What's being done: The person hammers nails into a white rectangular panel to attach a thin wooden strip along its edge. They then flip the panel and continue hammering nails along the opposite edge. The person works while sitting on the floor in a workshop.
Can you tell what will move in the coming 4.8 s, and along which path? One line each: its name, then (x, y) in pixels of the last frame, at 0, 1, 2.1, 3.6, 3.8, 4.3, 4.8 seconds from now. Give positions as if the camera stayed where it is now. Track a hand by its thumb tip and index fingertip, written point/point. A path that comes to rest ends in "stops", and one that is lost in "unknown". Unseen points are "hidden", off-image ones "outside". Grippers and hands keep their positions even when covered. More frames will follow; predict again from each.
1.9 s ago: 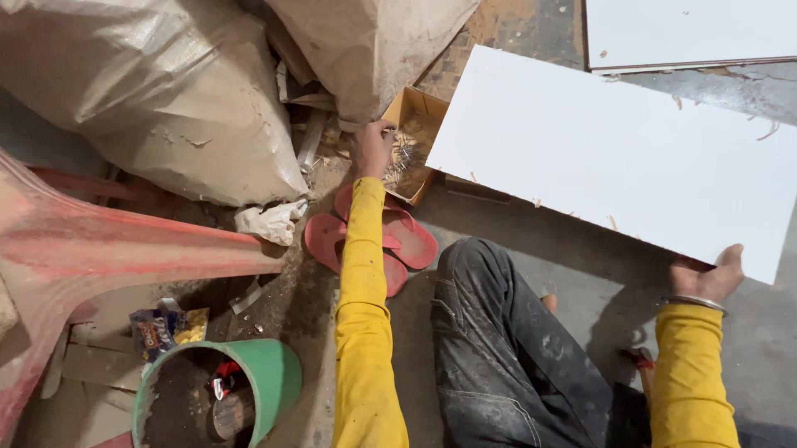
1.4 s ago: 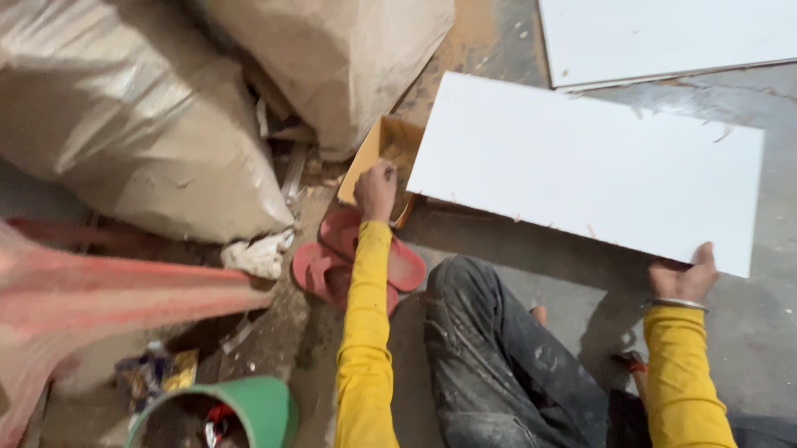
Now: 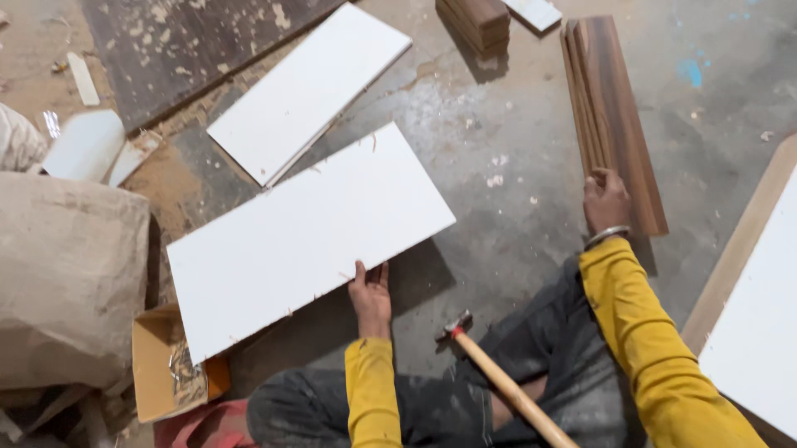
white rectangular panel: (311, 239) (318, 265) (317, 232) (305, 237) (320, 236) (326, 236) (311, 239)
stack of short brown wooden strips: (473, 20) (475, 6) (478, 145) stops
short brown wooden strip: hidden hidden hidden (468, 200) (464, 193) (451, 198) (437, 205)
left hand: (358, 261)/(363, 254) (354, 290)/(356, 286) (359, 258)/(364, 255) (348, 263)/(350, 260) (362, 261)/(365, 265) (368, 267)/(370, 266) (354, 270)/(355, 267)
right hand: (584, 174)/(591, 167) (498, 77)/(528, 45) (482, 197)/(542, 158) (481, 261)/(501, 209) (473, 262)/(494, 210) (452, 251)/(459, 222) (436, 251)/(439, 212)

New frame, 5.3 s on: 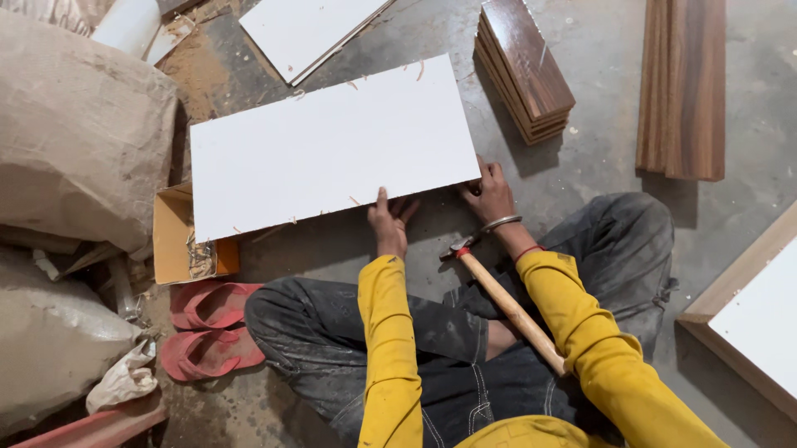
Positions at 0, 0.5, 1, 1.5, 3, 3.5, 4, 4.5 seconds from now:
left hand: (382, 185)/(386, 186) (410, 174)/(419, 173) (415, 176)/(422, 174) (418, 179)/(425, 177) (425, 171)/(433, 173) stops
right hand: (455, 180)/(468, 141) (467, 177)/(475, 145) (477, 176)/(479, 153) (481, 173)/(481, 155) (487, 172)/(488, 151) (485, 172)/(486, 156) (487, 173)/(488, 159) (491, 175)/(493, 163)

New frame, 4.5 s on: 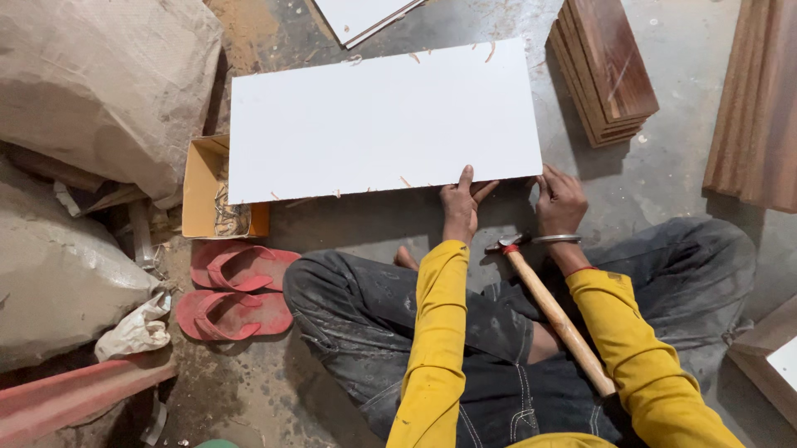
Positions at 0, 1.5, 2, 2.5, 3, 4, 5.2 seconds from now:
white rectangular panel: (384, 123) (383, 123) (384, 123) (387, 126) (384, 125) (417, 112) (397, 128)
left hand: (469, 158)/(476, 163) (472, 155)/(481, 158) (476, 157)/(485, 158) (473, 156)/(471, 145) (470, 152)/(476, 150) (461, 163)/(464, 176) (227, 169)/(226, 172)
right hand: (537, 174)/(541, 161) (541, 170)/(544, 156) (543, 168)/(547, 155) (534, 166)/(540, 146) (534, 164)/(537, 148) (553, 154)/(556, 155) (537, 182)/(541, 167)

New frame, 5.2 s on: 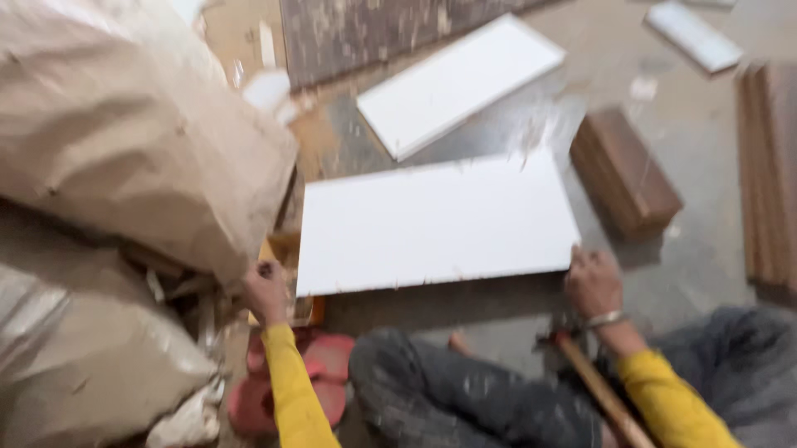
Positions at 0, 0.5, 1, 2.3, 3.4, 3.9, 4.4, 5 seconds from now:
white rectangular panel: (436, 221) (420, 220) stops
hammer with wooden handle: (598, 388) (598, 388) (598, 388) (598, 388) (658, 347) (630, 308) (629, 294) (628, 292)
small metal nail: hidden hidden (503, 248) (549, 249) (552, 245) (550, 247) (551, 247) (558, 245)
left hand: (283, 258)/(282, 261) (456, 213)/(452, 211) (514, 252)/(508, 241) (546, 249)/(546, 245) (551, 247)/(550, 244) (549, 249)/(550, 244) (551, 249)/(551, 244) (555, 248)/(556, 244)
right hand: (575, 271)/(576, 256) (559, 267)/(554, 242) (559, 275)/(552, 244) (558, 263)/(561, 255) (604, 301)/(602, 307) (581, 274)/(593, 270) (583, 266)/(595, 264) (590, 261)/(603, 261)

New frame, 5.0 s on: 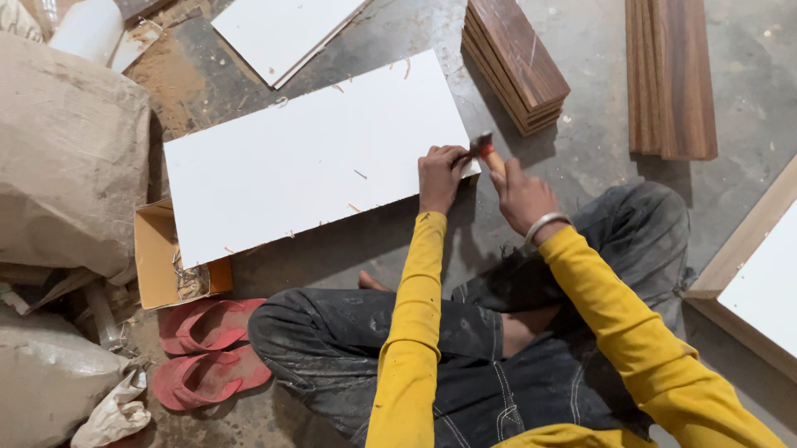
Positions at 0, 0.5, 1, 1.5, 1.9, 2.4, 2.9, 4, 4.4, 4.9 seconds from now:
hammer with wooden handle: (513, 197) (515, 188) (521, 172) (512, 175) (518, 164) (530, 152) (543, 129) (512, 180) (514, 189) (512, 181)
left hand: (467, 158)/(467, 154) (467, 158)/(467, 154) (468, 160)/(465, 154) (471, 181)/(467, 144) (471, 179)/(470, 138) (472, 180)/(470, 138) (474, 179)/(469, 132) (480, 175)/(460, 112) (475, 179)/(461, 118) (476, 177)/(456, 124)
right hand: (496, 166)/(509, 163) (496, 168)/(512, 167) (500, 157)/(518, 159) (497, 158)/(513, 156) (503, 145)/(518, 143) (517, 138)/(528, 139) (527, 123)/(537, 119) (496, 164)/(513, 154) (496, 173)/(516, 170) (492, 170)/(511, 169)

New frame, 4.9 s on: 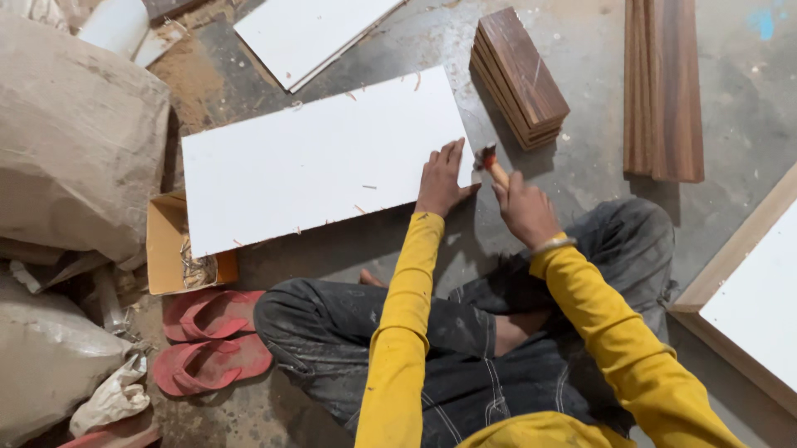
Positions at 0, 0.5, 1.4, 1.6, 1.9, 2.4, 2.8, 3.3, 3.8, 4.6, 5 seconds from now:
white rectangular panel: (329, 163) (332, 159) (333, 178) (327, 183) (319, 191) (314, 196) (317, 196) (330, 192) (335, 181) (324, 146) (330, 183)
small metal nail: (370, 187) (370, 187) (410, 86) (418, 78) (428, 69) (427, 65) (432, 64) (435, 62) (434, 62) (436, 58) (432, 73)
left hand: (477, 188)/(460, 136) (475, 180)/(462, 136) (409, 110)/(406, 105) (421, 88)/(412, 71) (421, 86)/(416, 84) (415, 91)/(411, 88) (420, 90)/(417, 86) (428, 80)/(424, 76) (431, 76)/(429, 74) (437, 69)/(432, 68) (433, 85)/(429, 81)
right hand: (492, 182)/(510, 182) (506, 182)/(523, 180) (431, 104)/(436, 77) (431, 113)/(434, 85) (426, 128)/(430, 104) (428, 133)/(430, 112) (421, 120)/(426, 89) (421, 109)/(420, 79) (425, 110)/(424, 81) (428, 102)/(434, 84) (430, 97)/(433, 86)

